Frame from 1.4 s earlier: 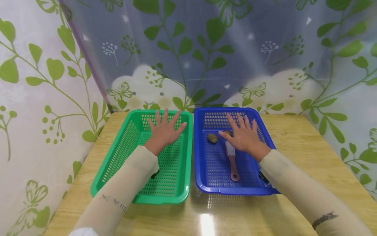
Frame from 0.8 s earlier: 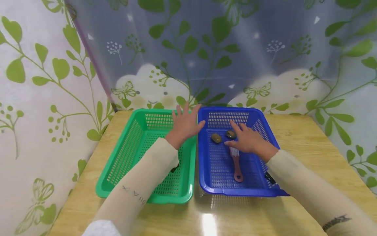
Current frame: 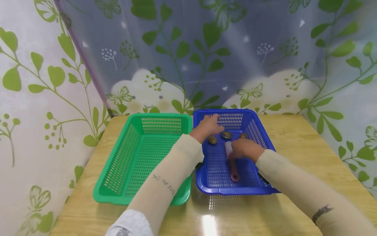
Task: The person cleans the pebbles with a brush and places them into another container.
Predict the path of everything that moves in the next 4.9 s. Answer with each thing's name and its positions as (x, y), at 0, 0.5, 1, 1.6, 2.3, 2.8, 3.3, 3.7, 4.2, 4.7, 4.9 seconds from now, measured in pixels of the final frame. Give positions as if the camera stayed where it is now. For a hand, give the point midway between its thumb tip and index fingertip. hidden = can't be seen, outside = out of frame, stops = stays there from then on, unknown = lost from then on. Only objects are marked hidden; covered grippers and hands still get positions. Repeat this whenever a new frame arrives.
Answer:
pink scrub brush: (232, 162) (232, 162) (231, 162) (231, 160) (231, 157) (238, 135) (238, 124) (237, 122) (233, 125) (228, 125) (228, 125)
brown pebble: (212, 140) (213, 141) hidden hidden hidden hidden (226, 126) (222, 126) (222, 127) (219, 128) (219, 127)
right hand: (229, 152) (230, 158) (230, 160) (231, 159) (233, 158) (239, 141) (240, 128) (235, 122) (231, 125) (228, 123) (228, 124)

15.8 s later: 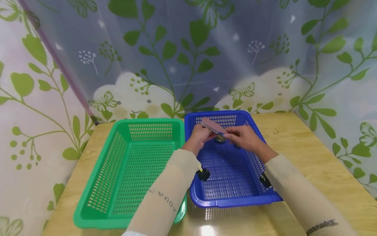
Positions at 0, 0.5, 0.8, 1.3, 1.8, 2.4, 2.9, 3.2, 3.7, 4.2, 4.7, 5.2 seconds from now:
pink scrub brush: (220, 130) (220, 129) (225, 126) (230, 125) (223, 128) (221, 128) (231, 124) (229, 125) (219, 129) (223, 128) (227, 125) (220, 130)
right hand: (222, 132) (223, 132) (226, 130) (231, 130) (224, 131) (223, 132) (230, 131) (229, 132) (221, 134) (224, 132) (228, 131) (222, 133)

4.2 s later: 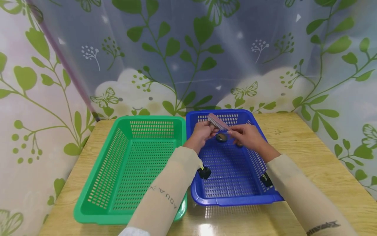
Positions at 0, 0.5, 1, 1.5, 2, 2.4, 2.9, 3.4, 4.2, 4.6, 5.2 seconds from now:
pink scrub brush: (224, 127) (229, 124) (222, 128) (223, 128) (227, 125) (228, 124) (225, 123) (225, 123) (229, 122) (232, 122) (227, 123)
right hand: (226, 131) (229, 130) (224, 132) (225, 132) (229, 128) (229, 128) (227, 127) (225, 128) (230, 126) (232, 126) (228, 127)

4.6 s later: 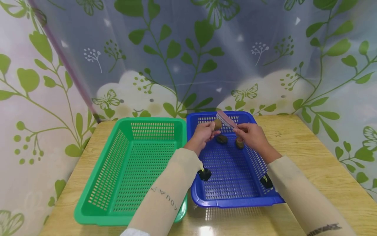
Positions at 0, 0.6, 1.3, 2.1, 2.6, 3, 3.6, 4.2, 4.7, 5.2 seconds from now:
pink scrub brush: (232, 123) (228, 125) (224, 127) (234, 123) (229, 124) (222, 128) (230, 124) (232, 123) (223, 128) (225, 127)
brown pebble: (218, 124) (216, 125) (215, 129) (217, 124) (216, 125) (213, 130) (217, 125) (217, 124) (214, 130) (215, 129)
right hand: (232, 128) (229, 128) (225, 131) (233, 127) (230, 128) (224, 131) (230, 128) (232, 128) (225, 131) (226, 131)

